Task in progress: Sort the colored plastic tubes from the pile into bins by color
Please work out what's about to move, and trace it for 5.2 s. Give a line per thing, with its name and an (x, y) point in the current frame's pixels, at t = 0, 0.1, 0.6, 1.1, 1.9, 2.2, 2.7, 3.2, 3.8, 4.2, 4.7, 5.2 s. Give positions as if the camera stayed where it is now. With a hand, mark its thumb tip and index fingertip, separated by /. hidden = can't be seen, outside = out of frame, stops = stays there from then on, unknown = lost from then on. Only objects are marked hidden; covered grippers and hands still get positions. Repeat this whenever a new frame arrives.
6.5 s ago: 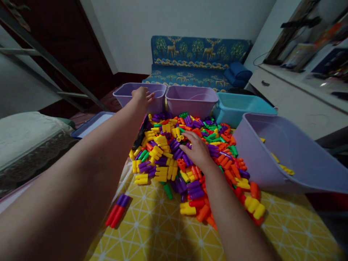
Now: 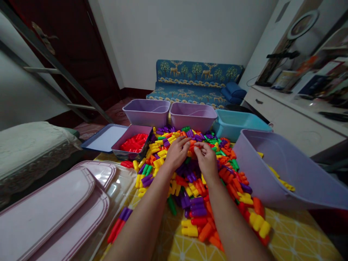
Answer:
orange plastic tube piece: (192, 144) (192, 144) (199, 109) (196, 112) hidden hidden hidden hidden hidden hidden hidden hidden
orange plastic tube piece: hidden hidden hidden hidden hidden (195, 152) (194, 154) (193, 154) (196, 151) (198, 150) (194, 142) (187, 146)
left hand: (188, 143)/(192, 140) (188, 143)/(191, 141) (188, 149)/(189, 143) (188, 149)/(189, 143) (188, 149)/(188, 142) (188, 150)/(188, 142) (182, 151)/(189, 147) (183, 151)/(189, 148) (187, 152)/(190, 143) (188, 151)/(189, 144) (189, 152)/(188, 141) (187, 148)/(188, 143)
right hand: (194, 147)/(194, 146) (195, 146)/(196, 144) (193, 114)/(195, 109) (188, 123)/(193, 110) (194, 147)/(194, 141) (195, 155)/(194, 146) (192, 155)/(189, 144) (192, 157)/(188, 145) (191, 151)/(190, 149) (193, 150)/(192, 148) (200, 145)/(200, 143) (194, 148)/(193, 143)

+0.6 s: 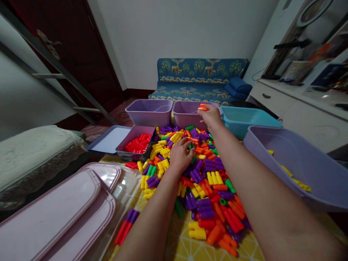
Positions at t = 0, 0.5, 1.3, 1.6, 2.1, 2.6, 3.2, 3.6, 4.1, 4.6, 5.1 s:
orange plastic tube piece: hidden hidden hidden (201, 151) (199, 153) (198, 154) (202, 151) (203, 150) (199, 141) (192, 145) (195, 145)
right hand: (198, 112)/(199, 107) (192, 122)/(196, 108) (200, 146)/(198, 140) (200, 155)/(199, 145) (198, 155)/(194, 144) (198, 157)/(192, 144) (196, 150)/(195, 149) (199, 150)/(197, 148) (205, 144)/(205, 142) (199, 147)/(198, 143) (196, 149)/(198, 145)

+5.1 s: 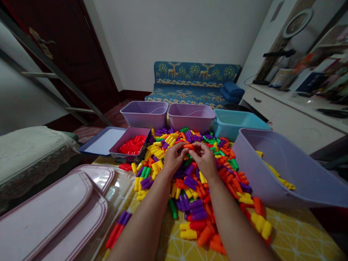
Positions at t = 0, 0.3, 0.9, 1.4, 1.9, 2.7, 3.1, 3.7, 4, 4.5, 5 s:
orange plastic tube piece: (189, 146) (192, 145) (195, 144) (193, 145) (192, 145) (196, 144) (194, 146) (188, 147) (183, 143) (181, 111) hidden
left hand: (187, 149)/(189, 145) (186, 148)/(188, 145) (186, 150)/(188, 143) (186, 150)/(189, 148) (186, 150)/(189, 148) (186, 151)/(190, 149) (186, 151)/(189, 146) (184, 149)/(187, 144) (180, 145)/(183, 140) (179, 114)/(180, 110) (182, 121)/(186, 117)
right hand: (190, 150)/(192, 146) (194, 148)/(195, 143) (196, 147)/(197, 141) (193, 149)/(194, 143) (192, 149)/(193, 143) (197, 147)/(198, 142) (197, 151)/(196, 142) (193, 150)/(193, 142) (188, 154)/(187, 143) stops

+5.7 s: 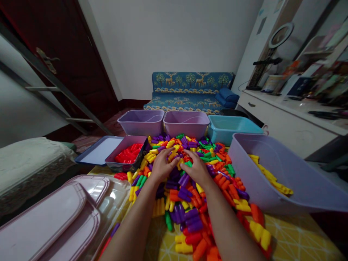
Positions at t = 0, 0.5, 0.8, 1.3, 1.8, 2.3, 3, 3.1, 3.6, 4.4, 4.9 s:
yellow plastic tube piece: (173, 155) (177, 151) (179, 152) (205, 142) (274, 175) stops
pile of colored plastic tubes: (190, 186) (190, 186) (190, 186) (190, 186) (190, 186) (190, 186) (190, 186) (190, 186) (191, 185) (190, 185) (191, 178)
left hand: (178, 158)/(176, 148) (180, 157)/(178, 147) (177, 157)/(178, 151) (175, 157)/(178, 151) (175, 158)/(178, 151) (170, 151)/(175, 146) (173, 153)/(174, 152) (174, 153)/(174, 148) stops
right hand: (182, 163)/(183, 150) (180, 164)/(180, 147) (179, 157)/(180, 149) (206, 147)/(206, 143) (222, 143)/(218, 141) (186, 155)/(186, 154) (191, 157)/(194, 151) (194, 159)/(199, 148) (177, 189)/(181, 166) (196, 257)/(179, 238) (185, 170)/(185, 158)

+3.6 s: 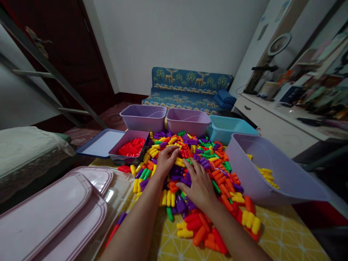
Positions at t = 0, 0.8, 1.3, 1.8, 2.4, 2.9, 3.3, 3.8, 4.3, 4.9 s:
pile of colored plastic tubes: (190, 179) (191, 179) (191, 172) (191, 173) (191, 173) (190, 172) (188, 173) (188, 171) (187, 176) (189, 179)
left hand: (179, 150)/(180, 148) (178, 149)/(180, 149) (179, 150)/(181, 149) (180, 153)/(183, 153) (182, 157)/(183, 155) (180, 166)/(179, 161) (180, 168)/(177, 154) (186, 165)/(182, 146) (168, 175)/(173, 155) (189, 176)/(184, 151)
right hand: (179, 182)/(184, 160) (198, 240)/(182, 223) (186, 165)/(186, 154) (187, 166)/(187, 155) (189, 168)/(188, 156) (188, 169)/(187, 157) (191, 169)/(189, 158) (187, 157)/(189, 145) (197, 167)/(195, 157) (189, 155)/(187, 155)

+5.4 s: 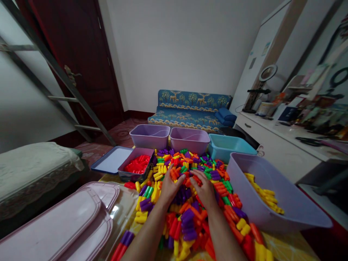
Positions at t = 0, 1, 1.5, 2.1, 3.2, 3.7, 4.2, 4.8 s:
red plastic tube piece: hidden hidden (170, 161) (141, 158) hidden hidden hidden hidden
red plastic tube piece: hidden hidden hidden hidden (184, 176) (187, 174) (206, 174) (193, 175)
left hand: (183, 175)/(179, 166) (174, 172)/(178, 167) (175, 167)/(175, 160) (145, 159)/(134, 158) (184, 174)/(184, 169) (182, 173)/(183, 169) (173, 171)/(177, 168) (179, 177)/(181, 171)
right hand: (192, 177)/(190, 173) (195, 176)/(193, 172) (188, 178)/(187, 170) (189, 177)/(188, 171) (188, 178)/(187, 173) (190, 177)/(190, 175) (204, 172)/(204, 170) (192, 177)/(193, 171)

